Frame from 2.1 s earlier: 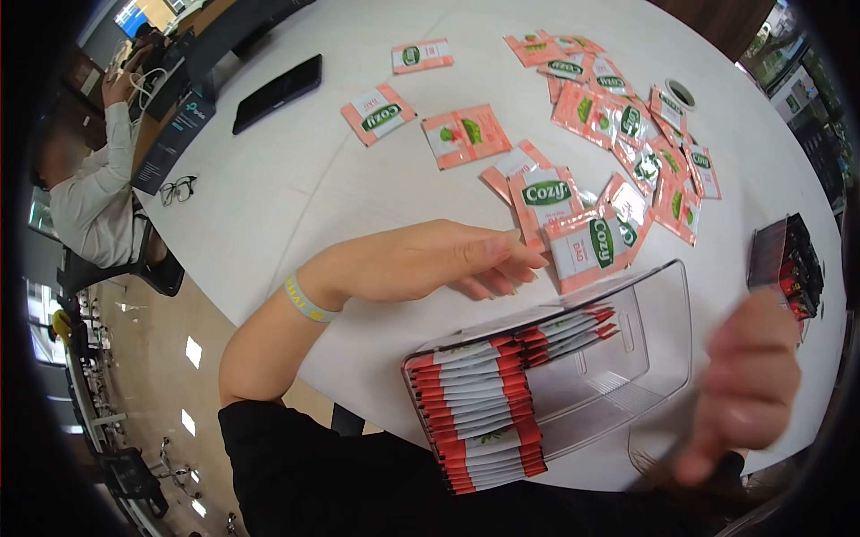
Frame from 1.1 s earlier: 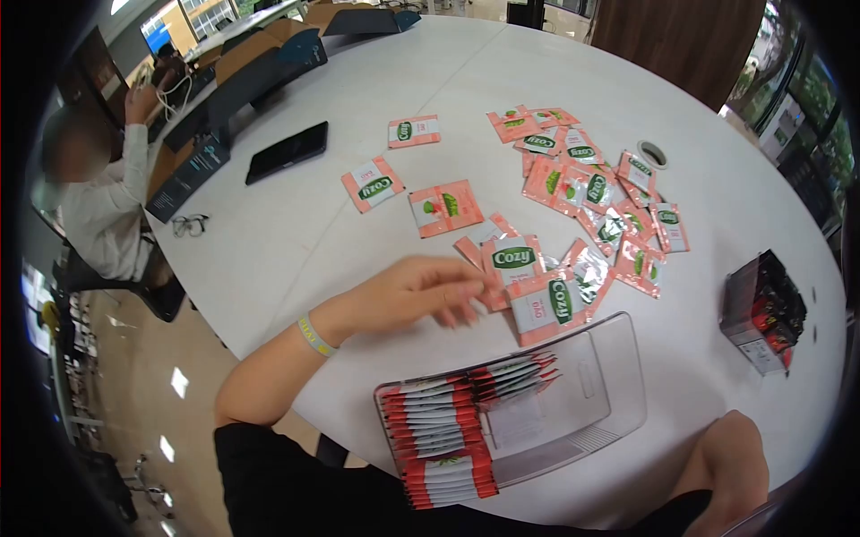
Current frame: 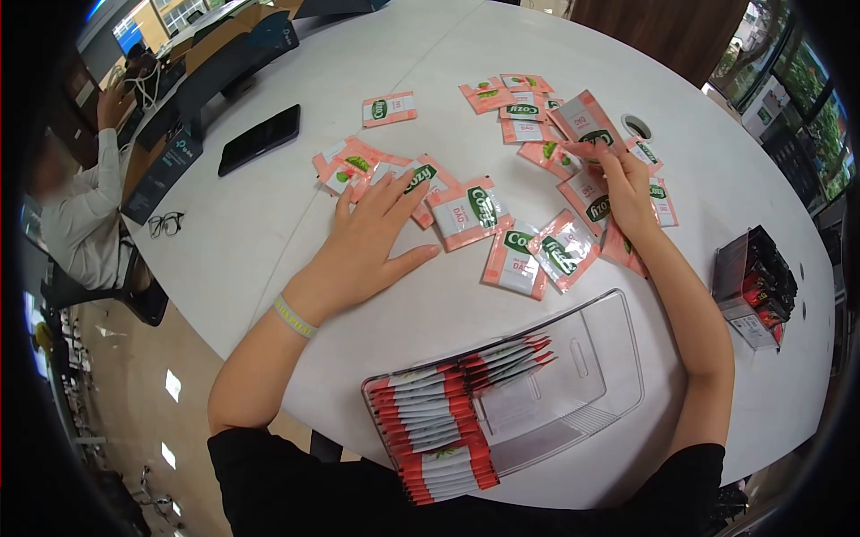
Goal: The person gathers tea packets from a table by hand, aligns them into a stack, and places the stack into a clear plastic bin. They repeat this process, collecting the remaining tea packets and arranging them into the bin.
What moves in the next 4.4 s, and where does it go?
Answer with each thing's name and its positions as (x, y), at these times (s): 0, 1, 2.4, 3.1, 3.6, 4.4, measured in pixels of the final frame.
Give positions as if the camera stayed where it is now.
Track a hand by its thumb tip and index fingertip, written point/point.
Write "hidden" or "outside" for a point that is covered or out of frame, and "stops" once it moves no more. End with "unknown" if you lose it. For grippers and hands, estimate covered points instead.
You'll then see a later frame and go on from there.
stack of pink tea packets: (587, 125) (412, 209) (409, 233) (415, 234) (430, 234) (436, 267)
pink Cozy tea packet: (564, 250) hidden (523, 192) (484, 194) hidden hidden
left hand: (428, 256)/(421, 187) (424, 216)/(426, 200) (413, 223)/(444, 224) (431, 209)/(453, 213) (450, 246)/(457, 196) (426, 290)/(475, 229)
right hand: (599, 143)/(579, 149) (504, 250)/(512, 217) (509, 217)/(513, 176) (509, 240)/(497, 220) (490, 282)/(475, 276) (482, 273)/(476, 229)

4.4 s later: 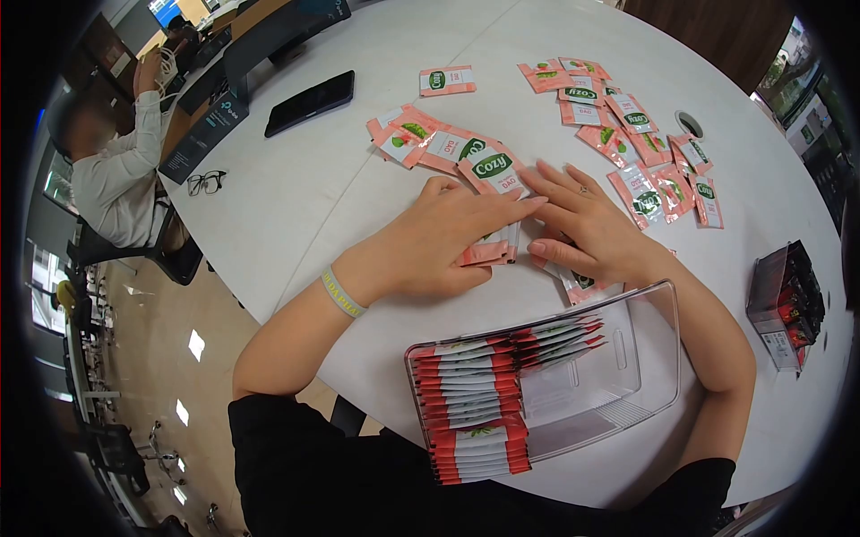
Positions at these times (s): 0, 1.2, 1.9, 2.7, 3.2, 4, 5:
stack of pink tea packets: (489, 239) (485, 202) (445, 187) (446, 179) (449, 194) (481, 224) (472, 198)
pink Cozy tea packet: (490, 168) (474, 153) hidden hidden hidden hidden hidden
left hand: (475, 262)/(532, 204) (477, 215)/(500, 149) (471, 160)/(463, 130) (489, 189)/(463, 126) (466, 167)/(478, 148) (510, 225)/(525, 192) (512, 212)/(468, 127)
right hand: (534, 250)/(530, 206) (531, 272)/(521, 222) (534, 247)/(536, 199) (554, 233)/(542, 211) (568, 216)/(562, 212) (544, 241)/(529, 234) (577, 180)/(580, 152)

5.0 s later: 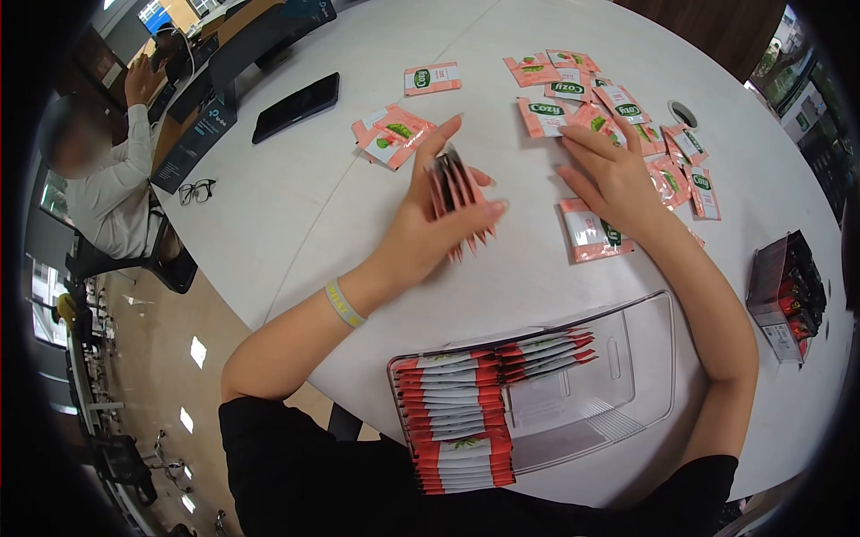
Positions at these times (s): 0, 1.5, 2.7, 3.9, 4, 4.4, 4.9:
stack of pink tea packets: (457, 199) (466, 210) (480, 228) (529, 224) stops
left hand: (497, 212)/(451, 125) (501, 222)/(487, 153) (501, 211)/(508, 169) (569, 273)/(505, 149) (573, 274)/(497, 145) (560, 273)/(501, 151) (559, 271)/(502, 145)
right hand: (567, 175)/(570, 146) (627, 202)/(625, 181) (526, 289)/(528, 232) (516, 260)/(519, 173) (514, 258)/(520, 170) (516, 264)/(523, 167) (521, 295)/(522, 168)

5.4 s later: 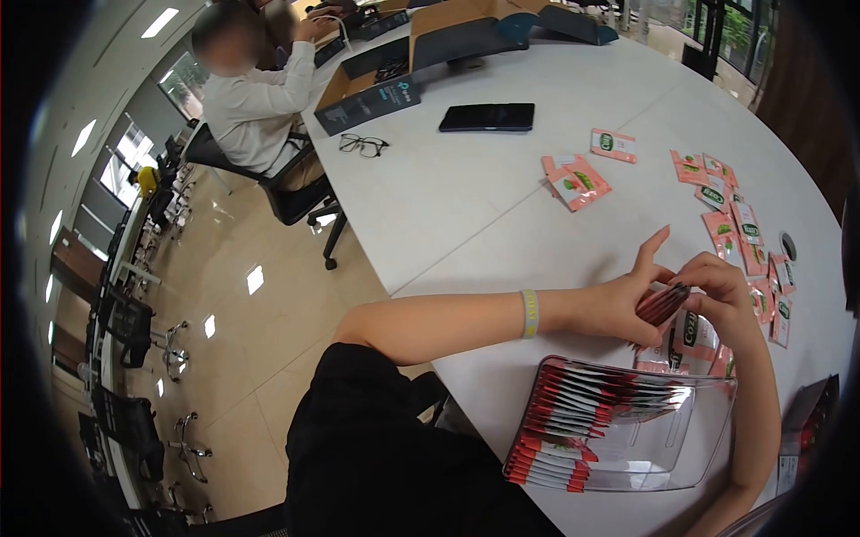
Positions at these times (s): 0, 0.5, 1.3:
stack of pink tea packets: (661, 305) (656, 315) (644, 442)
left hand: (653, 342)/(659, 228) (649, 355)/(671, 238) (665, 292)/(653, 210)
right hand: (681, 307)/(674, 282) (687, 299)/(681, 292) (680, 448)/(681, 431)

